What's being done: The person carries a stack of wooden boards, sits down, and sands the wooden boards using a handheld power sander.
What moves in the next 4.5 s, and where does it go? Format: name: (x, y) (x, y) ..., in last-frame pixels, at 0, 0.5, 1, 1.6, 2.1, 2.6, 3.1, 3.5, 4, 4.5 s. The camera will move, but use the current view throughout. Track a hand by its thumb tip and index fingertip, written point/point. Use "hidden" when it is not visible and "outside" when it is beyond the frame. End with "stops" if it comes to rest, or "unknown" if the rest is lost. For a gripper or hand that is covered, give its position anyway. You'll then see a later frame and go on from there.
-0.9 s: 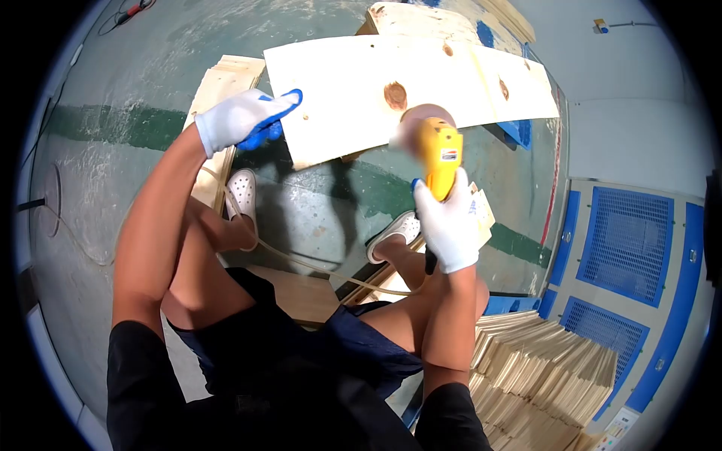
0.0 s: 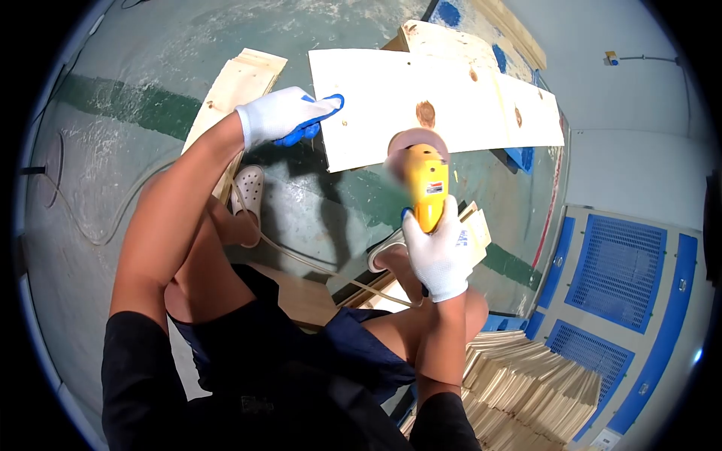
long knotted plywood board: (457, 104) (469, 112) (475, 118) (474, 118) (469, 112) (387, 76) (414, 81) (410, 75) (396, 70) (383, 66)
yellow handheld power sander: (425, 184) (486, 187) (446, 181) (459, 181) (485, 187) (504, 201) (468, 186) (525, 221) (515, 218) (528, 224)
left hand: (346, 101)/(308, 133) (348, 103)/(308, 134) (360, 122)/(314, 152) (352, 105)/(354, 132) (327, 103)/(327, 94) (164, 30)/(187, 27) (279, 25)/(296, 20) (284, 13)/(295, 8) unknown
right hand: (407, 211)/(423, 200) (462, 203)/(473, 200) (439, 207)/(453, 189) (448, 207)/(461, 195) (470, 206)/(479, 201) (488, 215)/(496, 215) (457, 208)/(472, 199) (511, 225)/(515, 227) (504, 228)/(508, 229) (516, 235)/(518, 234)

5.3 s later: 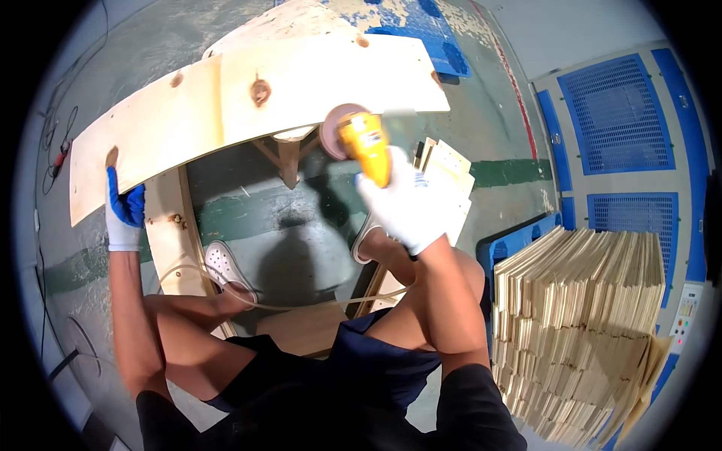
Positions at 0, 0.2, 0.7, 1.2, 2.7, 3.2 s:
long knotted plywood board: (235, 97) (254, 93) (219, 105) (211, 108) (177, 64) (94, 83)
yellow handheld power sander: (365, 144) (345, 143) (418, 133) (422, 119) (386, 68) (299, 52)
left hand: (113, 162)/(120, 146) (135, 173)/(132, 153) (128, 168)/(146, 161) (129, 166)/(152, 159) (98, 156)/(101, 135) (67, 178)/(76, 153)
right hand: (369, 170)/(383, 152) (347, 171)/(364, 152) (403, 147)/(405, 141) (426, 131)/(402, 114) (363, 80)/(364, 69) (290, 68)/(320, 61)

